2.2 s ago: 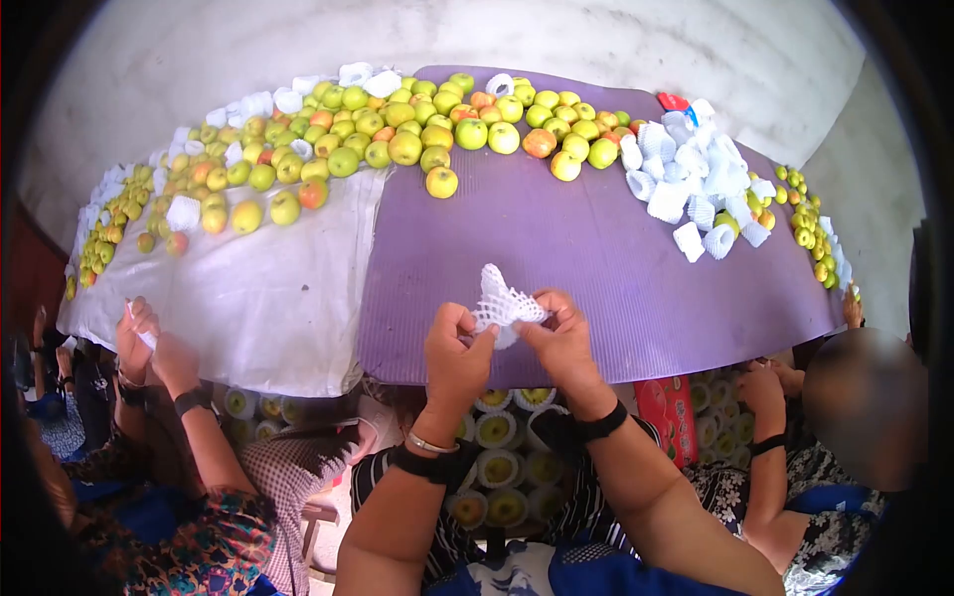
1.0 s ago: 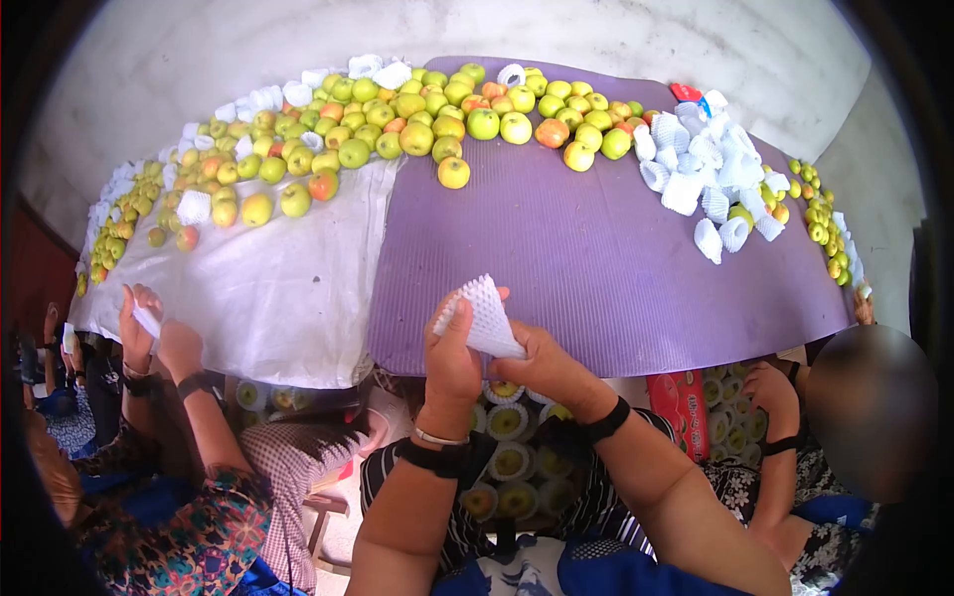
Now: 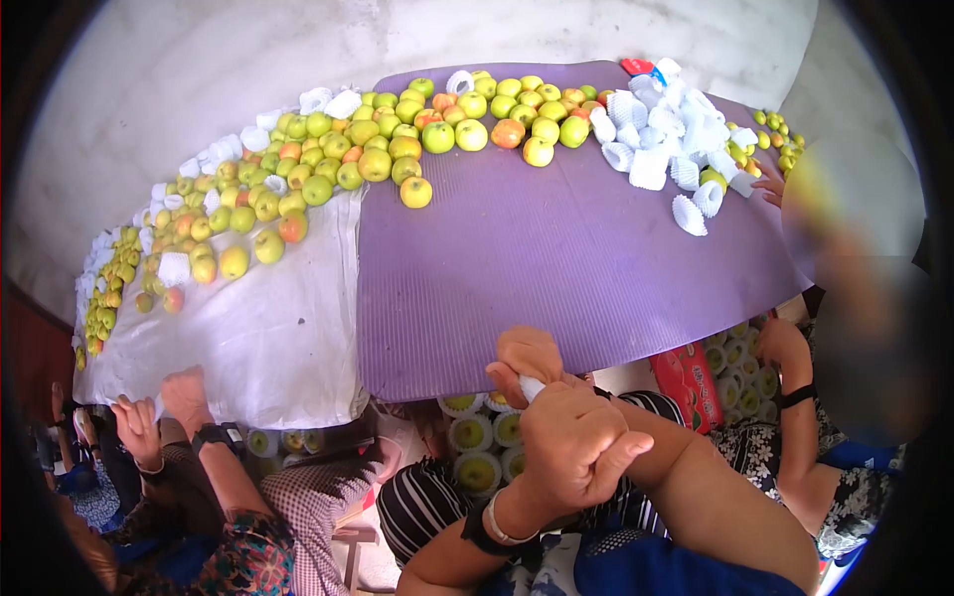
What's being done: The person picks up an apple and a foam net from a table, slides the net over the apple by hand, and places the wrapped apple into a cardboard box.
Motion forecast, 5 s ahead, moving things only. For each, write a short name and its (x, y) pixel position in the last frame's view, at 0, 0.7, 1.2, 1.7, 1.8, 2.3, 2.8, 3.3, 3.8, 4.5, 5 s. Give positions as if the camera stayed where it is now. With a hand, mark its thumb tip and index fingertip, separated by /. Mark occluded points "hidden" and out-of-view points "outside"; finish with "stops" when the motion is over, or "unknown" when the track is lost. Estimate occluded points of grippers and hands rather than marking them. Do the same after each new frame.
white foam net sleeve: (531, 389) (527, 374) (546, 388) (499, 385) (495, 379) (480, 361) (482, 364) (477, 364) (463, 350) (420, 336) (406, 337)
left hand: (641, 428)/(612, 441) (551, 424)/(535, 447) (601, 444)/(573, 463) (491, 387)/(509, 359) (485, 384)/(498, 351) (469, 356)/(473, 340) (485, 366)/(475, 347) (485, 368)/(478, 348) (445, 357)/(446, 342) (394, 351)/(402, 344) (384, 362)/(388, 344)
right hand: (482, 365)/(522, 372) (477, 363)/(512, 369) (493, 378)/(520, 376) (500, 368)/(513, 363) (507, 361)/(520, 356) (509, 347)/(522, 344) (508, 353)/(523, 349) (505, 354)/(519, 351) (511, 359)/(525, 284) (537, 203)/(554, 178) (520, 155)/(549, 150)

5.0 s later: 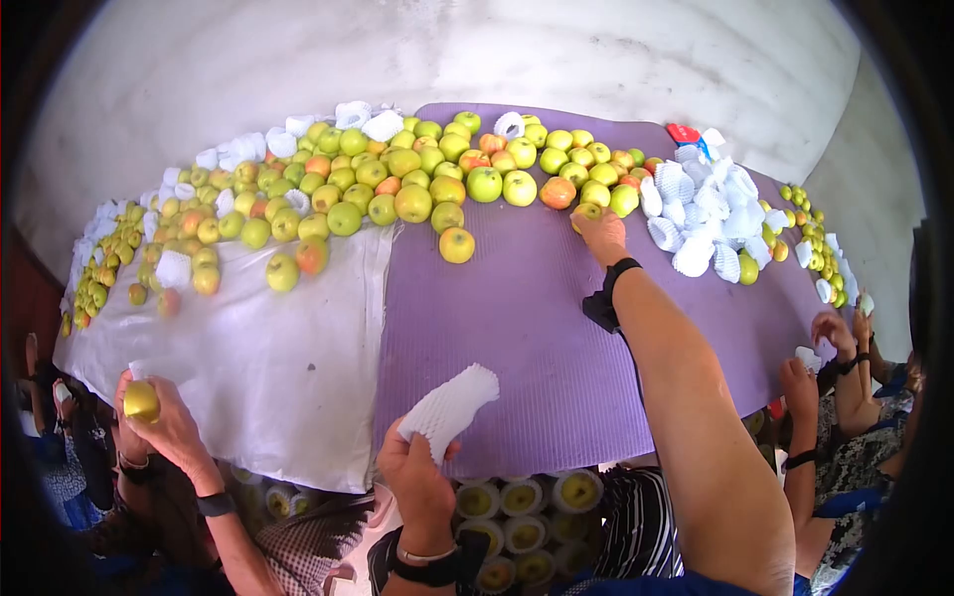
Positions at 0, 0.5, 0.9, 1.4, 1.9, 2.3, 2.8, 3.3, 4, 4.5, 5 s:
white foam net sleeve: (449, 407) (432, 418) (477, 405) (540, 397) (541, 388) (549, 399) (542, 398) (543, 384) (527, 392) stops
yellow-green apple: (587, 218) (597, 336) (549, 466) (574, 408) (564, 394) (560, 405) (542, 398) (540, 404) (513, 407) stops
left hand: (422, 431)/(427, 411) (417, 426)/(410, 417) (477, 410)/(466, 423) (538, 413)/(529, 417) (550, 424)/(543, 422) (560, 424)/(540, 399) (522, 408)/(514, 384) (544, 418)/(517, 383) (512, 407)/(492, 383) stops
right hand: (570, 217)/(596, 215) (624, 329)/(586, 324) (565, 503)/(531, 430) (593, 426)/(556, 389) (558, 420)/(562, 373) (551, 427)/(571, 378) (606, 409)/(627, 364) (566, 413)/(574, 394) outside outside unknown

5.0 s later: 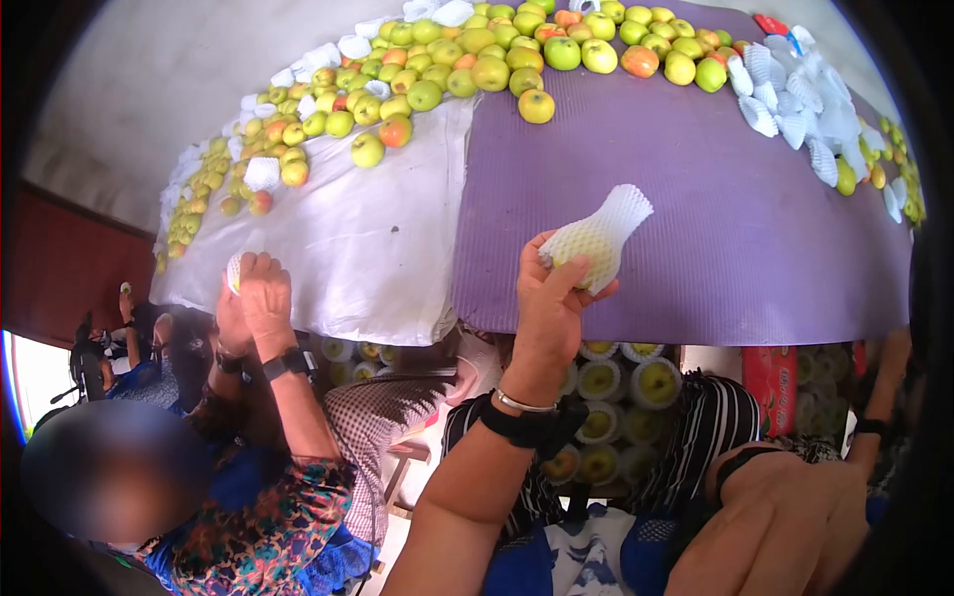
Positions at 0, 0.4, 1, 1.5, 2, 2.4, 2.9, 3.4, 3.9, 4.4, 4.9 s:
white foam net sleeve: (596, 241) (582, 226) (628, 243) (631, 240) (635, 244) (640, 249) (623, 241) (597, 236) (633, 262) (655, 292) (637, 253)
yellow-green apple: (581, 258) (567, 246) (610, 255) (613, 254) (617, 258) (623, 262) (608, 256) (594, 243) (631, 265) (659, 297) (632, 250)
left hand: (579, 259)/(565, 230) (554, 251)/(554, 224) (586, 253)/(585, 219) (592, 251)/(590, 220) (591, 251)/(596, 222) (621, 268)/(608, 233) (611, 265)/(593, 231) (572, 255)/(584, 227) (612, 273)/(604, 233) (637, 309)/(638, 254) (598, 266)/(611, 226)

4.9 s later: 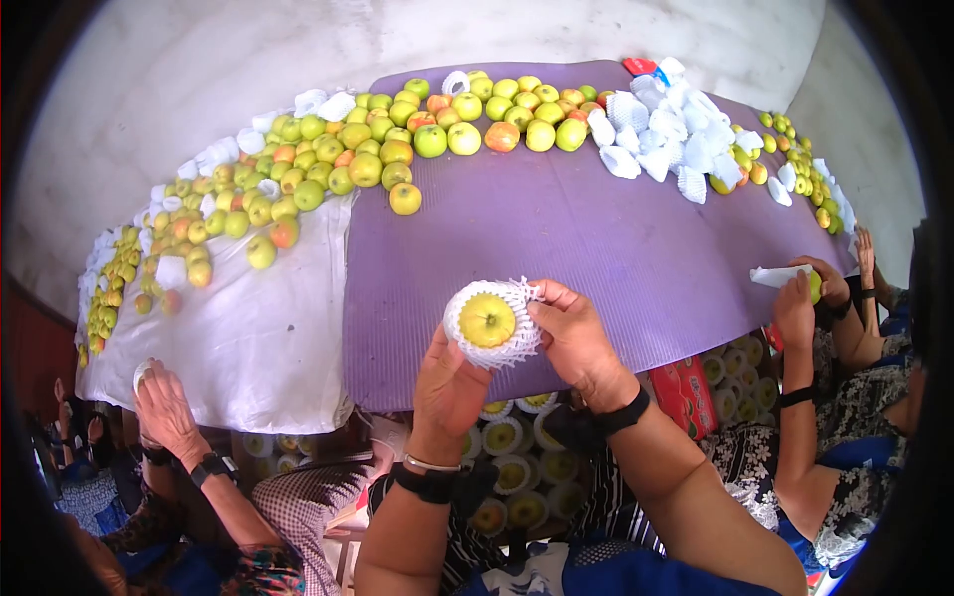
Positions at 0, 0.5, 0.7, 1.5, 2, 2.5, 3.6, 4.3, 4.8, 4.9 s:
white foam net sleeve: (492, 323) (471, 328) (469, 336) (557, 497) (544, 471) hidden (549, 467) stops
yellow-green apple: (487, 322) (470, 322) (468, 330) (560, 496) (545, 472) hidden (549, 468) stops
left hand: (455, 343)/(467, 304) (426, 327)/(470, 302) (431, 325)/(471, 302) (449, 455)/(476, 459) (465, 490)/(471, 493) (505, 489)/(499, 489) (524, 481)/(528, 479) (532, 480)/(538, 478) (508, 458)/(527, 449) (482, 415)/(508, 407)
right hand: (527, 305)/(515, 294) (508, 325)/(504, 299) (509, 337)/(502, 305) (550, 498)/(553, 462) (538, 466)/(561, 457) (522, 450)/(532, 439) (552, 467)/(563, 449) (559, 449)/(568, 428) (608, 412)/(604, 393) (634, 358)/(631, 338)

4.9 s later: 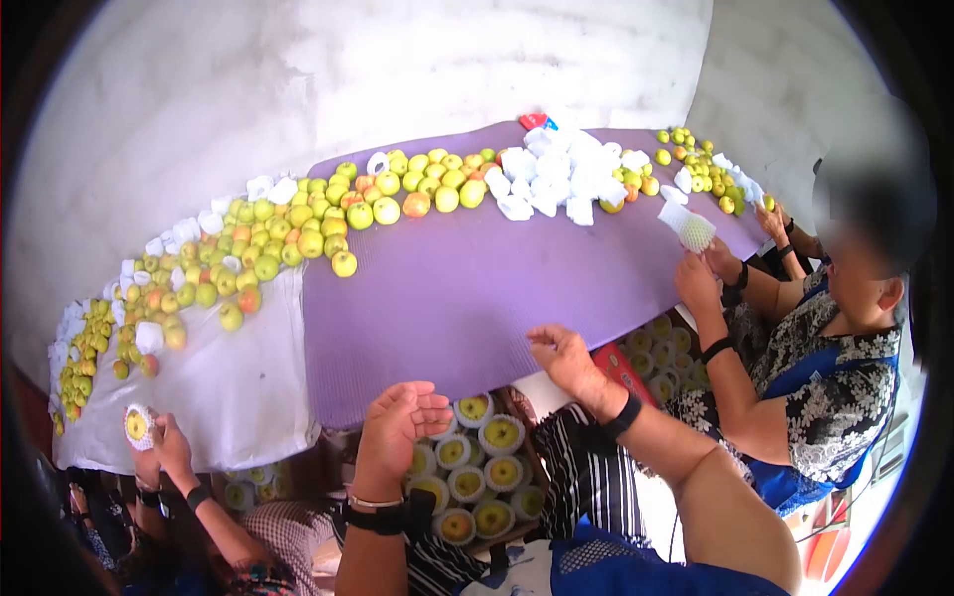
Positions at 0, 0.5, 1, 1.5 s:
white foam net sleeve: (514, 209) (514, 209) (468, 237) (405, 341)
left hand: (410, 392)/(430, 387) (402, 359)/(418, 353) (382, 346)/(390, 342) (391, 348)/(389, 345)
right hand: (533, 348)/(529, 335) (495, 233)/(505, 210) (486, 238)/(483, 235) (423, 351)/(423, 343)

